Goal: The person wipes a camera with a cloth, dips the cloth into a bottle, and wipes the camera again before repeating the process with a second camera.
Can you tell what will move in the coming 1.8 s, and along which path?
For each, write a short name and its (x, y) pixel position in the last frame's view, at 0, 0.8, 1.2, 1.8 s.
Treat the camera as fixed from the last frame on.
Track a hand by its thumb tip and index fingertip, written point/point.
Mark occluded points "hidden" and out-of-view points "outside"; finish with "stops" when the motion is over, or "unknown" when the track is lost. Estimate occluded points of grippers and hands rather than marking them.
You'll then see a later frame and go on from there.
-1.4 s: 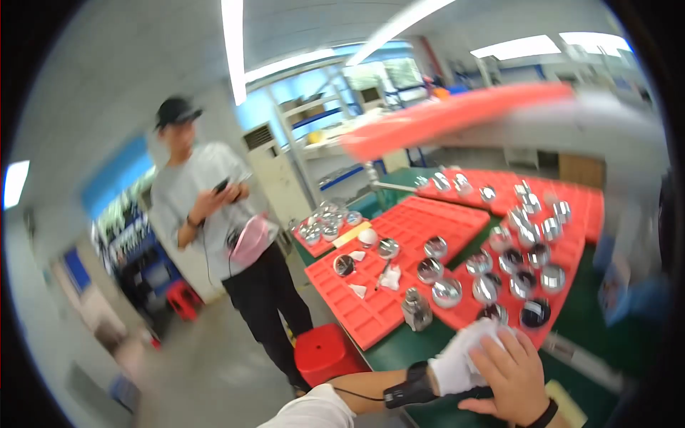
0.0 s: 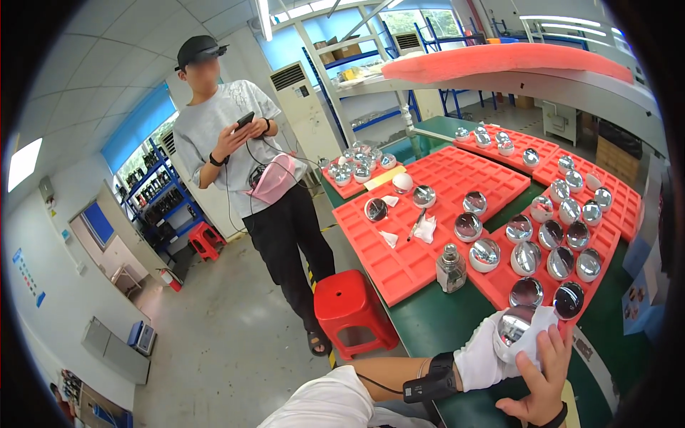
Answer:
round camera with dark glossy dome: (517, 334) (527, 325) (523, 330) (526, 298)
white wiping cloth: (536, 333) (531, 314) (527, 304) (537, 295)
left hand: (509, 309)/(535, 310) (516, 301)/(536, 302) (515, 298)/(537, 306) (516, 277)/(538, 280)
right hand: (500, 403)/(519, 355) (495, 358)/(519, 326) (529, 341)/(532, 303) (512, 353)/(529, 307)

